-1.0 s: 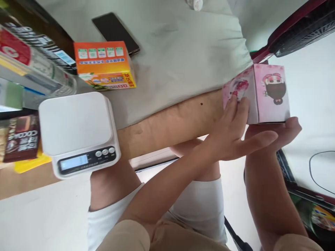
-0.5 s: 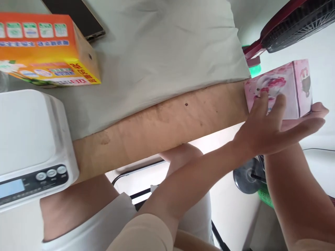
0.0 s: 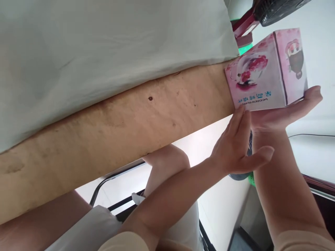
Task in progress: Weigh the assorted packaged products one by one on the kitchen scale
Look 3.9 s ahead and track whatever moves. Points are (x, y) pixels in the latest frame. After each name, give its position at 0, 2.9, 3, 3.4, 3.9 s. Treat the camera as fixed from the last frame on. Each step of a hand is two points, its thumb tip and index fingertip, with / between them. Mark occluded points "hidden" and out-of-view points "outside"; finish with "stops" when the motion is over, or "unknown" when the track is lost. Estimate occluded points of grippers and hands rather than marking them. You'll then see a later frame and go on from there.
pink cartoon-printed box: (267, 71) (257, 78) stops

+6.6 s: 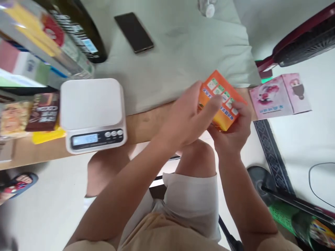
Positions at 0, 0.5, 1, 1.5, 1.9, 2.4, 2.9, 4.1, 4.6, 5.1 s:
orange soap box: (222, 101) (261, 102) (258, 101) (258, 100) (250, 109) stops
brown cocoa snack packet: (43, 112) (43, 112) (43, 112) (43, 112) (43, 112) (43, 112) (46, 118) (54, 113) (87, 107) (87, 107)
left hand: (220, 93)/(209, 106) (254, 98)/(257, 90) (251, 101)/(254, 88) (254, 97)/(255, 82) (235, 113)/(236, 112) (90, 105)/(103, 123) outside/(3, 109) unknown

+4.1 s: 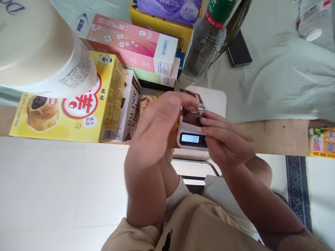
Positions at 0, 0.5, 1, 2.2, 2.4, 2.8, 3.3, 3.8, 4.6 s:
brown cocoa snack packet: (192, 108) (206, 107) (206, 107) (206, 105) (205, 106) (221, 103) (229, 124) (232, 118) (232, 118)
yellow soap packet: (175, 125) (175, 125) (175, 125) (175, 125) (175, 125) (175, 125) (175, 125) (175, 125) (171, 118)
right hand: (200, 131)/(196, 131) (225, 133)/(219, 138) (231, 136)/(229, 136) (197, 126)/(203, 93) (198, 126)/(202, 96) (212, 123)/(224, 90) (222, 139)/(228, 109) (186, 137)/(180, 109) (168, 128)/(159, 103)

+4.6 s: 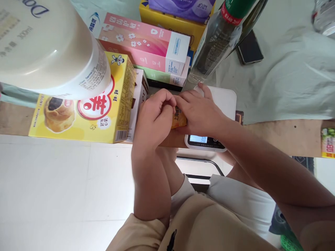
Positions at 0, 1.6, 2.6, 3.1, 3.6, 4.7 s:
yellow soap packet: (179, 117) (229, 108) (229, 108) (229, 108) (228, 108) (266, 123)
left hand: (167, 110)/(173, 111) (215, 105)/(217, 111) (208, 106)/(218, 110) (217, 105)/(218, 114) (221, 102)/(217, 113) (252, 105)/(248, 110)

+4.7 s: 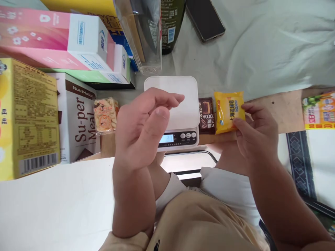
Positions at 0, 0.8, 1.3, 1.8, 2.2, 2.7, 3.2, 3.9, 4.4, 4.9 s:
yellow soap packet: (229, 112) (219, 118) stops
clear-wrapped pastry: (106, 115) hidden hidden (115, 113) (180, 110) (178, 107) (178, 107) (217, 100) (209, 112) (210, 115)
left hand: (165, 104)/(182, 107) (121, 96)/(143, 100) unknown
right hand: (229, 119)/(239, 108) (225, 124)/(226, 112) (128, 135)/(116, 120) (130, 128)/(113, 111) (182, 126)/(180, 106) (195, 132)/(196, 115) (185, 133)/(185, 110) (206, 119)/(204, 112) (203, 128)/(203, 114) (200, 127)/(206, 101)

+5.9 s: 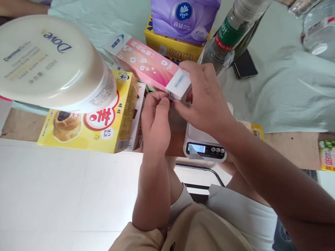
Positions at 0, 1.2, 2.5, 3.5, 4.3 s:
pink toothpaste box: (148, 65) (216, 113) (219, 113) hidden (272, 134)
left hand: (165, 96)/(169, 100) (170, 92)/(179, 122) (168, 96)/(177, 111) (177, 121)/(191, 115) (204, 119)/(219, 115)
right hand: (180, 100)/(176, 69) (243, 116)/(234, 94) (260, 137)/(263, 114) unknown

